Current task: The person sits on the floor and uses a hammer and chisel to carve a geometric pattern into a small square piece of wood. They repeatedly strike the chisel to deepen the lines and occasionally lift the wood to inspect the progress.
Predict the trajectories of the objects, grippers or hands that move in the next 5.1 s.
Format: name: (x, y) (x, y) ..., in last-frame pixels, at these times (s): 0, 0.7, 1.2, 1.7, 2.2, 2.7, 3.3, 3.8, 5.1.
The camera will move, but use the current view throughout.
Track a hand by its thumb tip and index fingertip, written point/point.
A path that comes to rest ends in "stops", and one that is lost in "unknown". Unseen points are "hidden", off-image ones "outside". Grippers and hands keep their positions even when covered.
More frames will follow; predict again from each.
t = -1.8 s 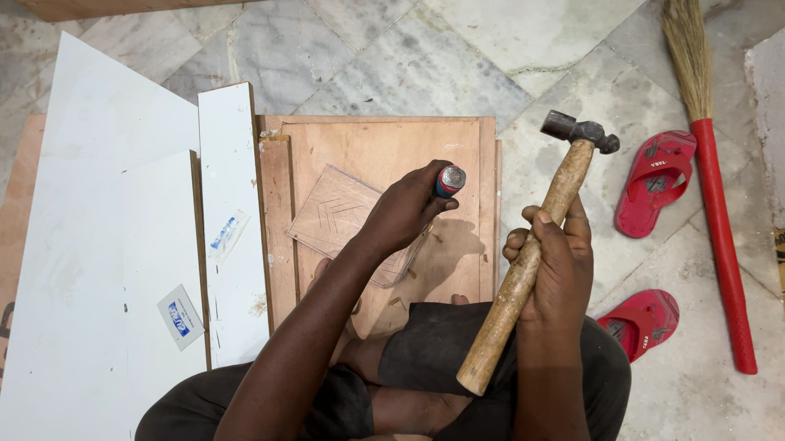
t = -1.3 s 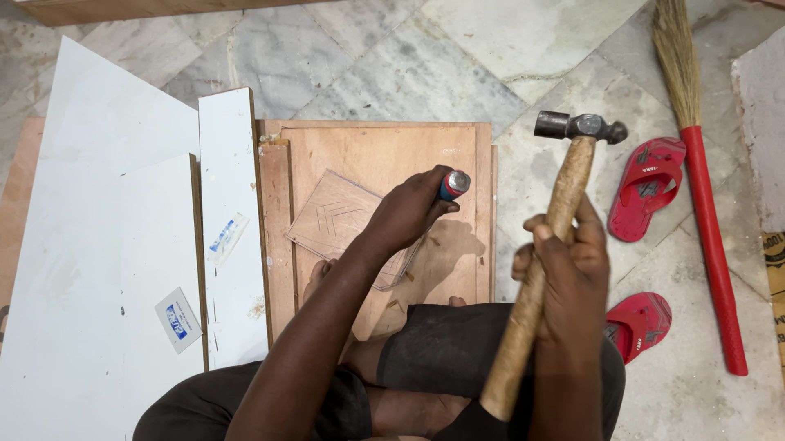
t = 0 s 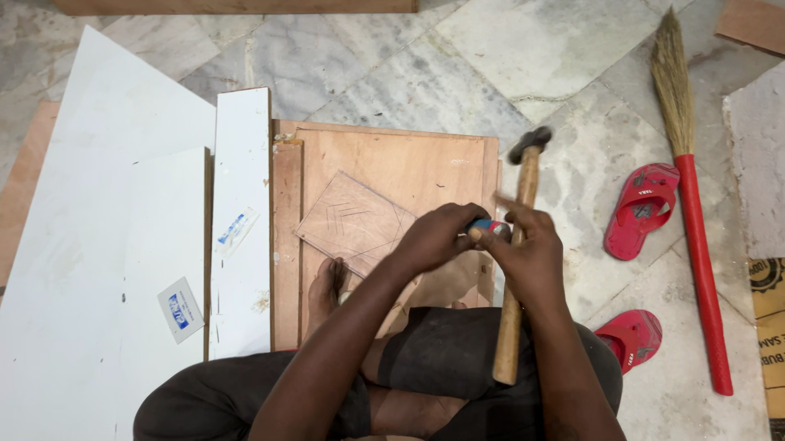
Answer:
ball-peen hammer with wooden handle: (519, 239) (515, 256) (517, 249) (509, 246) (521, 257) (574, 336) (554, 328) (622, 340) (533, 322)
chisel with blue and red handle: (482, 229) (487, 235) (486, 227) (483, 231) (485, 227) (483, 219) (482, 224) (484, 223) (433, 201)
small wood piece with geometric pattern: (358, 225) (389, 231) (393, 214) (384, 218) stops
left hand: (483, 242)/(482, 219) (365, 225)/(342, 200) (357, 199)/(363, 183) (467, 241)/(482, 210) (484, 244)/(492, 216) (487, 236)/(487, 209) (489, 241)/(488, 218) (489, 240)/(488, 218) (442, 203)/(438, 187)
right hand: (474, 233)/(500, 195) (482, 246)/(491, 224) (488, 241)/(496, 221) (479, 242)/(484, 219) (500, 247)/(542, 192) (543, 339)/(549, 330) (521, 339)/(524, 325) (538, 367)/(554, 348) (522, 322)/(513, 315)

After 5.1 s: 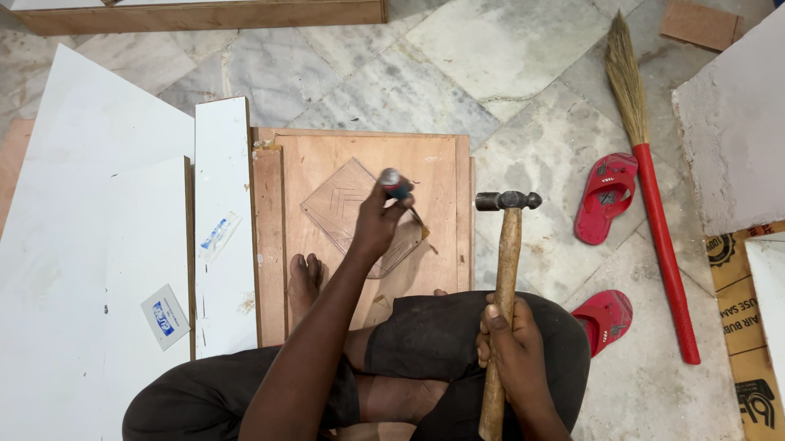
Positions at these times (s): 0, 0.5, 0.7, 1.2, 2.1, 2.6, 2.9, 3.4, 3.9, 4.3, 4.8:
ball-peen hammer with wooden handle: (503, 304) (503, 306) (503, 306) (501, 303) (541, 302) (520, 294) (523, 303) (509, 302) stops
chisel with blue and red handle: (402, 200) (443, 207) (447, 214) (448, 215) (448, 214) (443, 208) (405, 193) (440, 198) stops
left hand: (411, 201)/(406, 185) (447, 218)/(455, 195) (454, 226)/(456, 205) (453, 228)/(457, 208) (452, 228)/(454, 208) (448, 221)/(446, 198) (417, 198)/(414, 185) (450, 211)/(443, 192) stops
right hand: (492, 304)/(484, 300) (492, 305)/(483, 301) (491, 305)/(483, 301) (489, 309)/(482, 301) (505, 333)/(517, 309) (507, 315)/(504, 285) (513, 300)/(509, 276) (497, 303)/(495, 275) (492, 307)/(492, 277) stops

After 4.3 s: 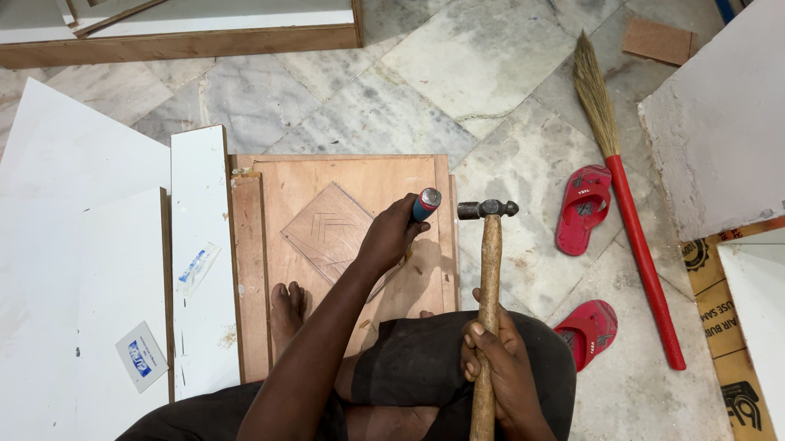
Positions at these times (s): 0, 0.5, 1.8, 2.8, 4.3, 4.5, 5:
ball-peen hammer with wooden handle: (488, 316) (488, 312) (509, 297) (491, 295) (484, 294) (489, 294) (478, 305)
right hand: (473, 323)/(473, 293) (473, 324)/(475, 292) (489, 332)/(498, 284) (470, 334)/(485, 285) (470, 312)/(478, 275) (475, 314)/(479, 277) (467, 336)/(474, 296)

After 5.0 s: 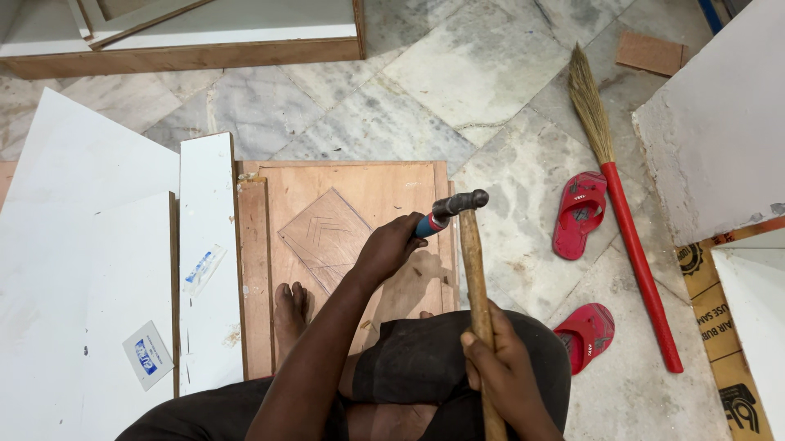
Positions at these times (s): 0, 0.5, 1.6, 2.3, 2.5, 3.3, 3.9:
ball-peen hammer with wooden handle: (480, 309) (481, 309) (517, 301) (503, 318) (500, 317) (501, 318) (484, 330)
chisel with blue and red handle: (422, 229) (401, 215) (424, 232) (397, 215) (362, 207) (419, 237) (426, 241)
left hand: (424, 241)/(422, 226) (408, 225)/(402, 215) (426, 243)/(426, 231) (405, 223)/(398, 218) (373, 204)/(370, 198) (424, 249)/(425, 236) (430, 255)/(430, 235)
right hand: (468, 339)/(475, 300) (467, 327)/(468, 295) (501, 337)/(509, 293) (491, 329)/(484, 314) (487, 328)/(482, 311) (488, 331)/(482, 312) (468, 366)/(472, 344)

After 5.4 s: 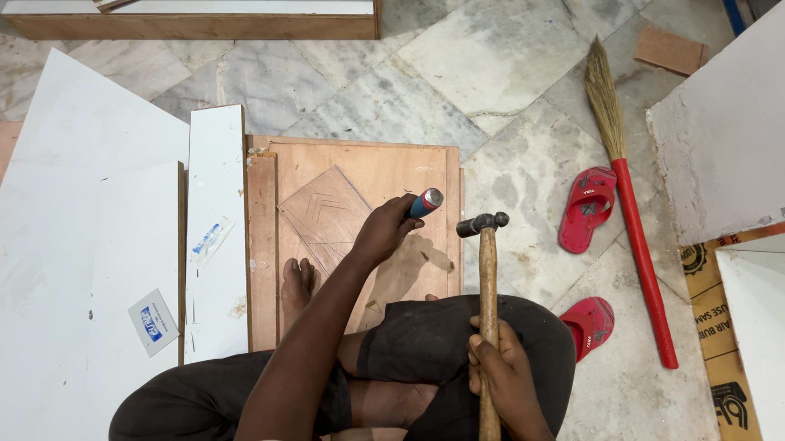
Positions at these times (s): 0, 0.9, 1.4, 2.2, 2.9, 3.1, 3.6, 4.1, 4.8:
ball-peen hammer with wooden handle: (488, 318) (506, 309) (501, 305) (498, 300) (489, 303) (486, 302) (533, 277) (493, 273) (479, 280)
chisel with blue and red handle: (417, 211) (382, 199) (407, 198) (418, 207) (420, 209) (419, 210) (412, 208) (410, 209) (406, 220)
left hand: (420, 224)/(419, 205) (392, 203)/(386, 190) (413, 209)/(411, 191) (420, 218)/(420, 204) (422, 221)/(420, 207) (423, 222)/(420, 208) (415, 221)/(413, 205) (413, 223)/(412, 207) (406, 232)/(411, 219)
right hand: (476, 335)/(469, 320) (496, 307)/(486, 302) (492, 306)/(483, 298) (487, 310)/(481, 299) (477, 317)/(472, 303) (475, 317)/(470, 304) (504, 317)/(504, 292) (474, 303)/(474, 282) (469, 292)/(462, 280)

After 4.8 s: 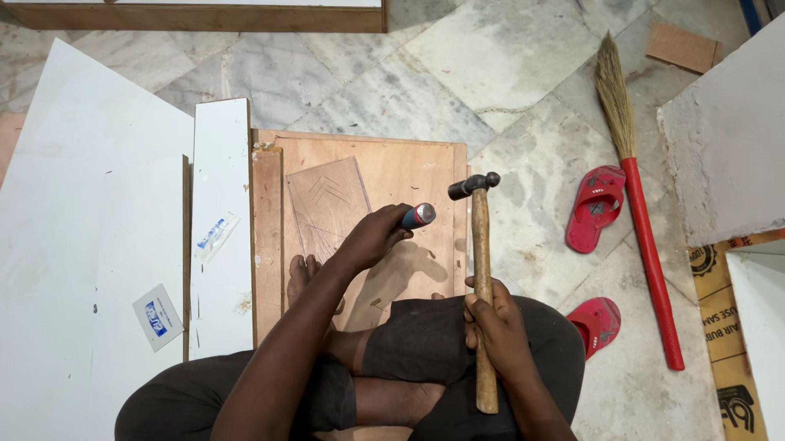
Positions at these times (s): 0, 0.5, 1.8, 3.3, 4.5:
ball-peen hammer with wooden handle: (482, 283) (488, 284) (472, 320) (481, 306) (479, 311)
chisel with blue and red handle: (408, 220) (410, 224) (336, 208) (391, 223) (330, 217)
left hand: (408, 233)/(414, 220) (409, 236)/(414, 221) (346, 207)/(345, 195) (390, 233)/(398, 215) (338, 217)/(336, 207)
right hand: (472, 295)/(465, 283) (476, 297)/(470, 284) (459, 324)/(455, 315) (465, 334)/(463, 311) (467, 316)/(465, 310)

